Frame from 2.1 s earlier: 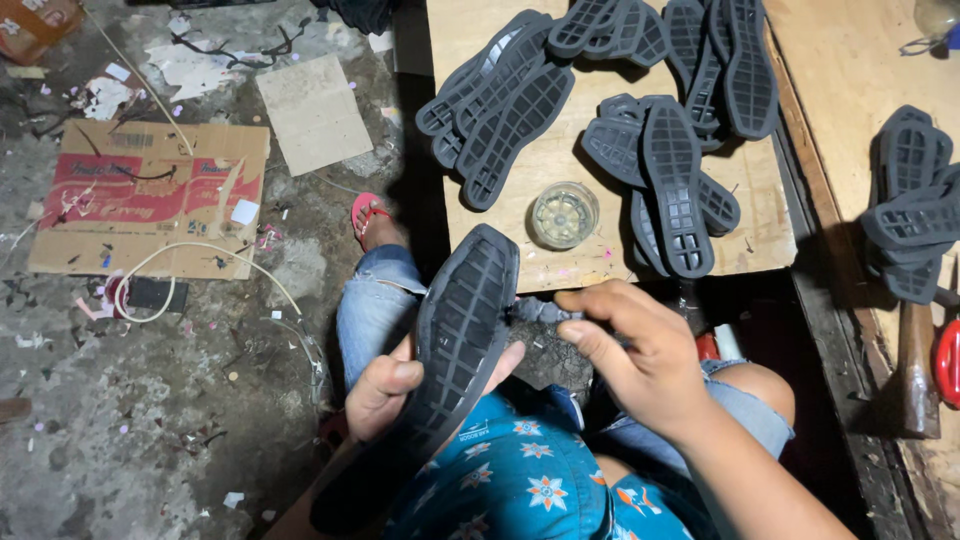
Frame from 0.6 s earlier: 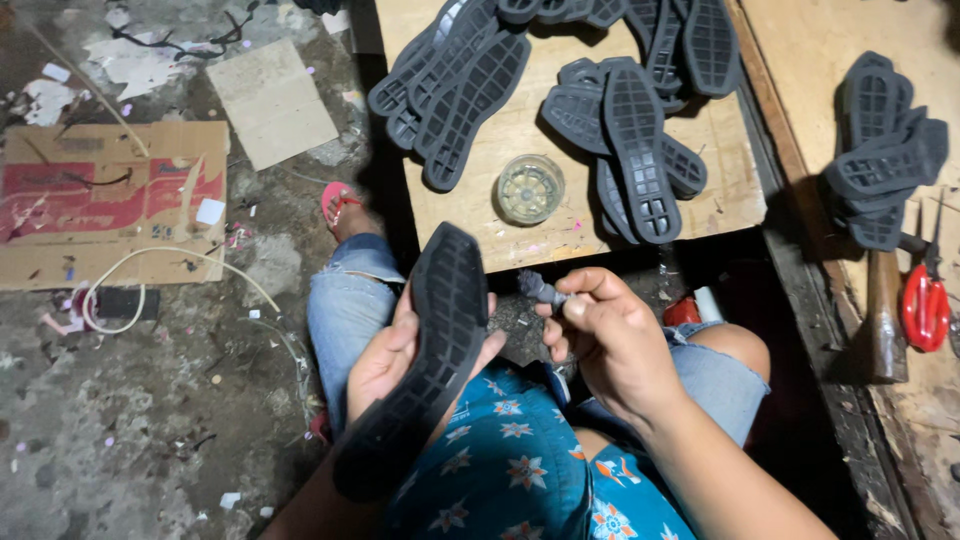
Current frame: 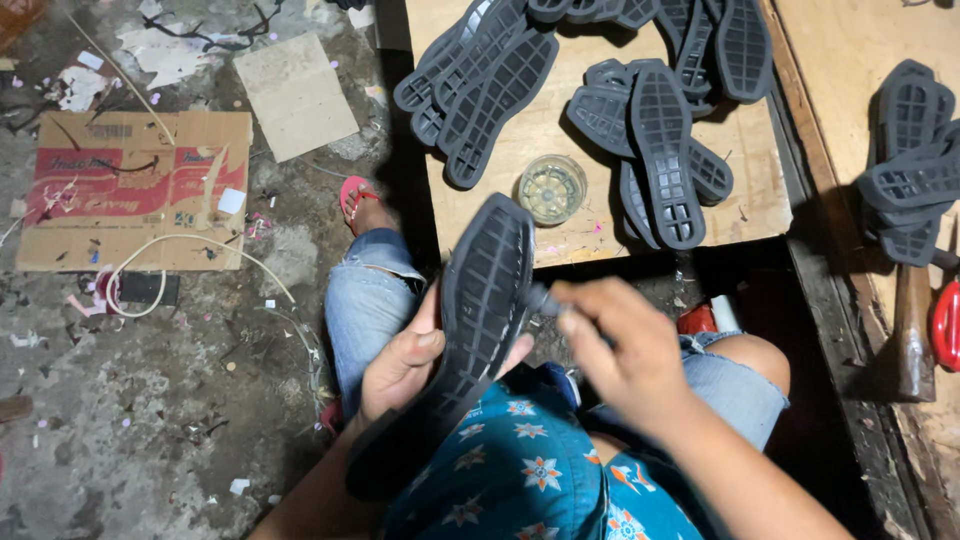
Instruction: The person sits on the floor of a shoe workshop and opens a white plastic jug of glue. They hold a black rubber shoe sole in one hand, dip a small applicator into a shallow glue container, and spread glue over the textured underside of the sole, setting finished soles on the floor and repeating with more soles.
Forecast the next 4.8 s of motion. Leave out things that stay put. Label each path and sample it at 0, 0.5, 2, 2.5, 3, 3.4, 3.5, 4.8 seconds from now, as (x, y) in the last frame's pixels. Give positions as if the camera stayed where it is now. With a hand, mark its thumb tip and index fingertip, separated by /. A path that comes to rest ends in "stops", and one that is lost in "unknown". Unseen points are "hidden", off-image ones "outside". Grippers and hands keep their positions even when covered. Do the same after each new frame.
black rubber shoe sole: (458, 348) (483, 314) (504, 249) (504, 249) (527, 270) (532, 268) (530, 265) (477, 278)
small cloth-tipped glue applicator: (546, 303) (547, 288) (532, 312) (496, 361) (493, 377) (485, 372) (492, 355) (557, 331)
left hand: (439, 339)/(480, 258) (411, 309)/(475, 240) (452, 276)/(490, 189) (456, 266)/(491, 188) (481, 277)/(532, 206) (493, 276)/(534, 212) (489, 267)/(534, 208) (327, 242)/(473, 170)
right hand: (565, 324)/(559, 298) (570, 314)/(568, 281) (553, 348)/(550, 321) (535, 392)/(516, 355) (535, 414)/(514, 375) (525, 402)/(508, 356) (530, 392)/(510, 341) (580, 359)/(572, 319)

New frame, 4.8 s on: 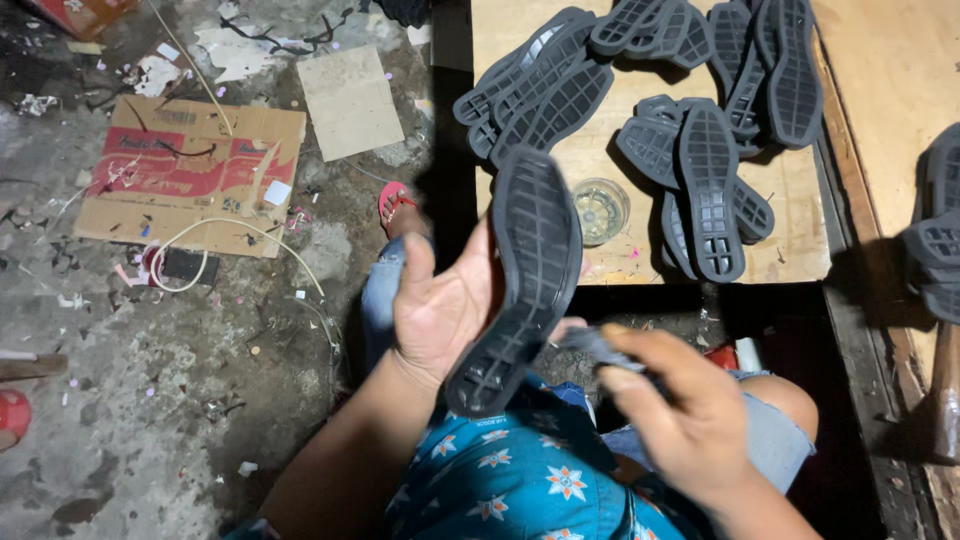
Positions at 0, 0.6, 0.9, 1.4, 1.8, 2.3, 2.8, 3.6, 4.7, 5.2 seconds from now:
black rubber shoe sole: (528, 285) (547, 318) (547, 344) (549, 368) (540, 363) (523, 349) (518, 365) (417, 369) (468, 352) (507, 304)
small cloth-tipped glue applicator: (594, 347) (533, 348) (541, 340) (611, 264) (643, 258) (528, 393) (603, 279) (604, 223) (620, 261) (510, 373)
left hand: (401, 234)/(532, 185) (450, 268)/(574, 249) (468, 299)/(581, 283) (499, 359)/(574, 296) (505, 375)/(563, 292) (493, 359)/(551, 293) (486, 352)/(542, 303) (402, 350)/(420, 331) (460, 334)/(492, 280) (485, 272)/(515, 230)
right hand: (614, 376)/(611, 337) (568, 388)/(559, 340) (574, 373)/(573, 325) (611, 302)/(624, 269) (660, 286)/(663, 264) (565, 388)/(561, 354) (588, 316)/(594, 301) (613, 245)/(618, 226) (652, 274)/(631, 262) (524, 396)/(512, 359)

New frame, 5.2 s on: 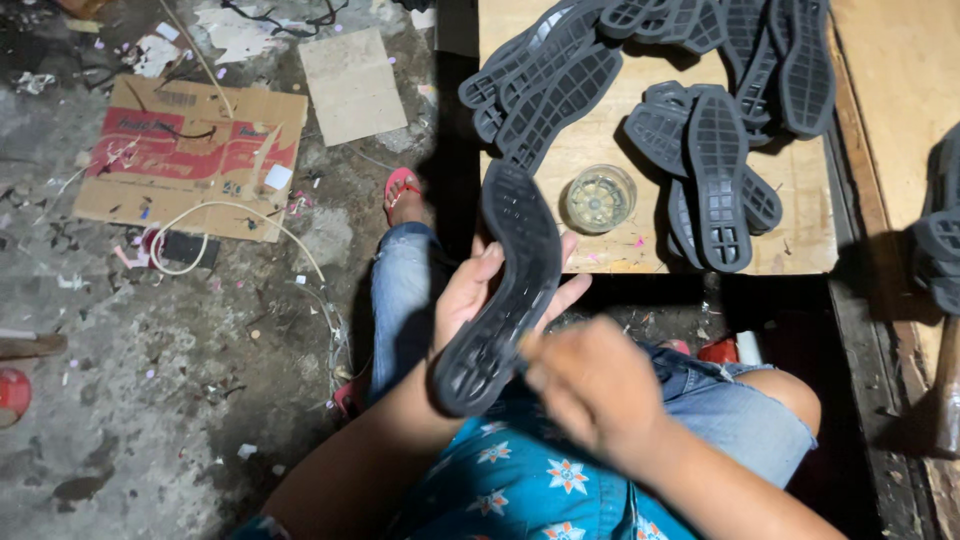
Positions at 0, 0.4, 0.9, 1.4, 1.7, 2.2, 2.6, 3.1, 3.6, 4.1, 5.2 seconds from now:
black rubber shoe sole: (513, 288) (509, 272) (511, 293) (516, 332) (513, 339) (522, 346) (505, 307) (507, 282) (493, 276) (419, 287) (189, 260)
small cloth-tipped glue applicator: (516, 357) (513, 322) (531, 287) (526, 299) (526, 300) (595, 239) (556, 320) (518, 337) (467, 383) (446, 383) hidden
left hand: (492, 255)/(523, 213) (496, 233)/(526, 199) (497, 272)/(533, 225) (508, 310)/(553, 277) (496, 323)/(556, 289) (484, 355)/(546, 273) (480, 300)/(522, 257) (485, 250)/(532, 220) (486, 235)/(507, 206) (407, 245)/(447, 226) (174, 247)/(180, 249)
right hand: (530, 380)/(519, 342) (523, 373)/(510, 338) (543, 348)/(532, 305) (569, 330)/(563, 279) (564, 323)/(558, 275) (605, 274)/(614, 242) (565, 350)/(563, 314) (541, 372)/(540, 333) (495, 423)/(482, 383) (497, 409)/(486, 374) (623, 329)/(619, 313)

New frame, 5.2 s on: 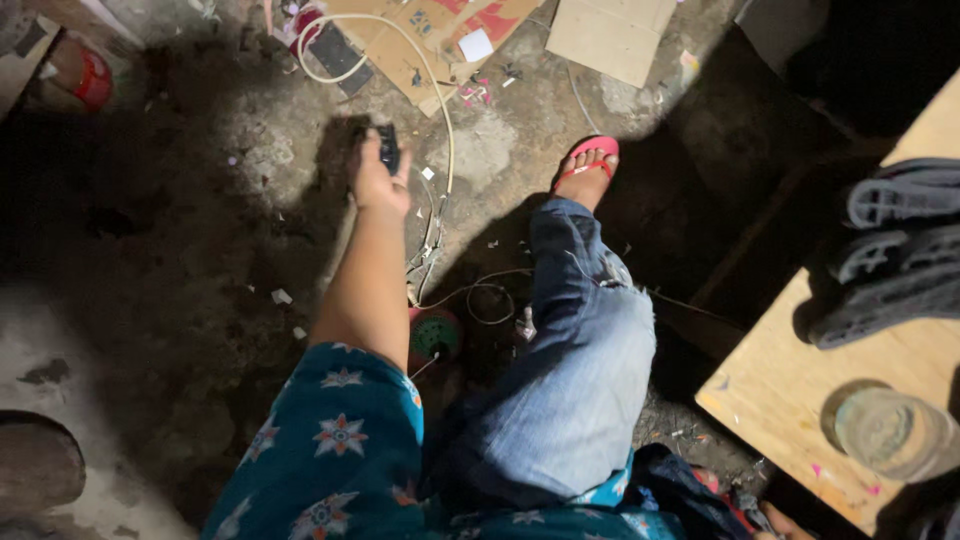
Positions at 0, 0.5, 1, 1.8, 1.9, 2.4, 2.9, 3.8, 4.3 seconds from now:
black rubber shoe sole: (384, 150) (362, 188) hidden hidden hidden hidden (423, 254) stops
black rubber shoe sole: outside outside outside outside outside outside (563, 450) outside outside
small cloth-tipped glue applicator: hidden hidden (723, 539) hidden hidden hidden outside (920, 449) outside
left hand: (363, 103)/(363, 103) (378, 185)/(377, 183) (550, 231)/(543, 209) outside outside outside (676, 365)/(687, 392) outside/(802, 493) outside
right hand: (732, 506)/(735, 482) (727, 490)/(727, 469) outside outside outside outside outside (907, 467)/(935, 455) outside

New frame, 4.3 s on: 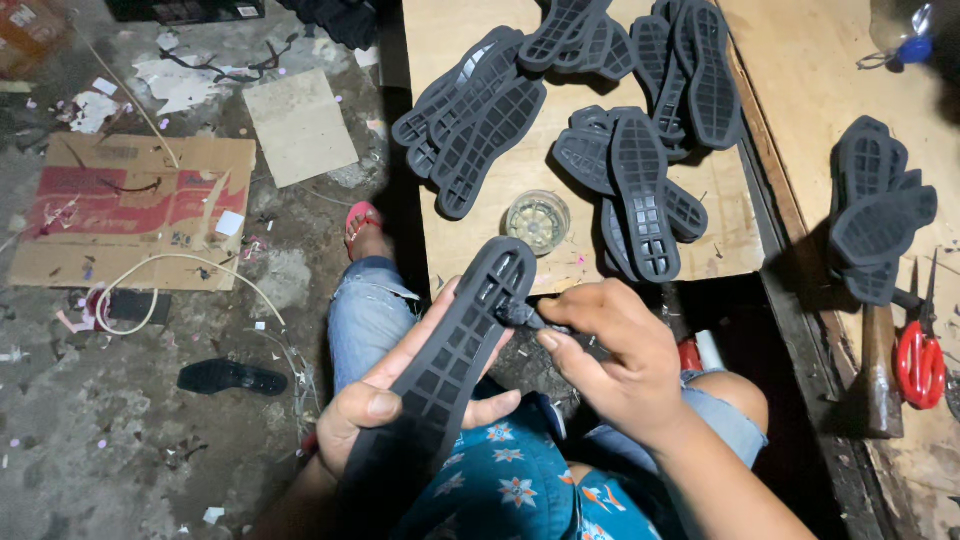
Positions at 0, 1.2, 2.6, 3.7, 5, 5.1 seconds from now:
black rubber shoe sole: (442, 375) (464, 386) (468, 342) (407, 316) (476, 279) (478, 275)
small cloth-tipped glue applicator: (523, 315) (547, 282) (529, 325) (543, 220) (523, 329) (505, 350)
left hand: (386, 401)/(467, 288) (408, 407)/(494, 319) (416, 348)/(507, 308) (354, 323)/(433, 259) (435, 266)/(489, 206) (435, 261)/(494, 198)
right hand: (553, 338)/(556, 308) (541, 318)/(559, 295) (538, 354)/(541, 330) (549, 237)/(554, 224) (533, 358)/(539, 334) (521, 373)/(528, 349)

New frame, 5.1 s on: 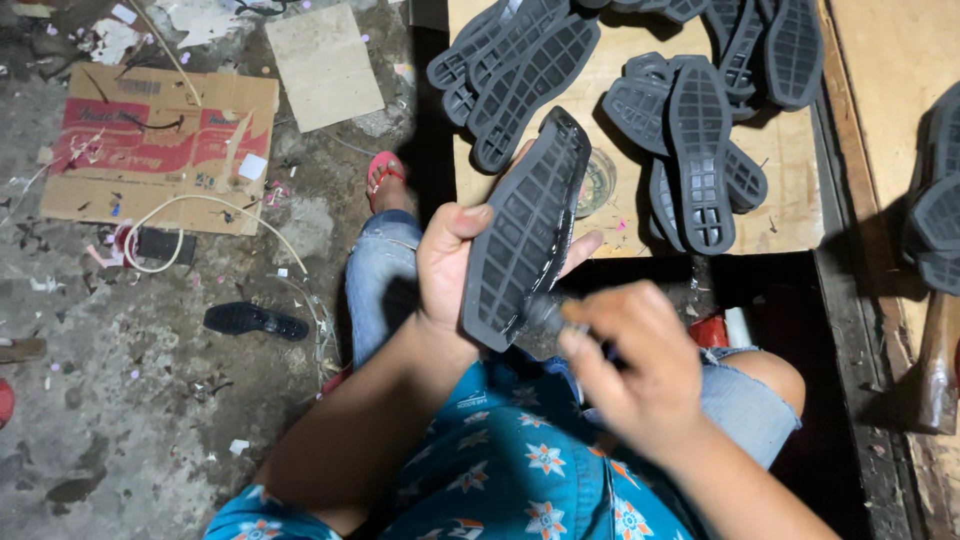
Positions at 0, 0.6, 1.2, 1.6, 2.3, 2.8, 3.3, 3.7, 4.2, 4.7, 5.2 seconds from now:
black rubber shoe sole: (526, 233) (556, 267) (551, 288) (524, 273) (526, 297) (510, 330) (504, 340) (504, 337) (501, 338) (509, 318) (505, 272)
small cloth-tipped glue applicator: (547, 315) (532, 317) (567, 260) (547, 295) (491, 326) (594, 228) (585, 244) (638, 218) (584, 274) (498, 348) (548, 302)
left hand: (478, 214)/(545, 148) (528, 230)/(585, 204) (471, 214)/(598, 194) (407, 197)/(587, 180) (442, 235)/(556, 222) (438, 248)/(563, 231) (445, 279)/(555, 246) (427, 302)/(541, 251) (425, 276)/(546, 251) (453, 232)/(555, 240) (417, 204)/(546, 211)
right hand: (563, 340)/(573, 316) (543, 350)/(550, 325) (575, 314)/(587, 280) (587, 353)/(605, 320) (523, 349)/(516, 307) (594, 273)/(605, 250) (583, 274)/(597, 247) (651, 238)/(660, 219) (588, 301)/(594, 276) (531, 363)/(526, 336) (546, 350)/(543, 330)

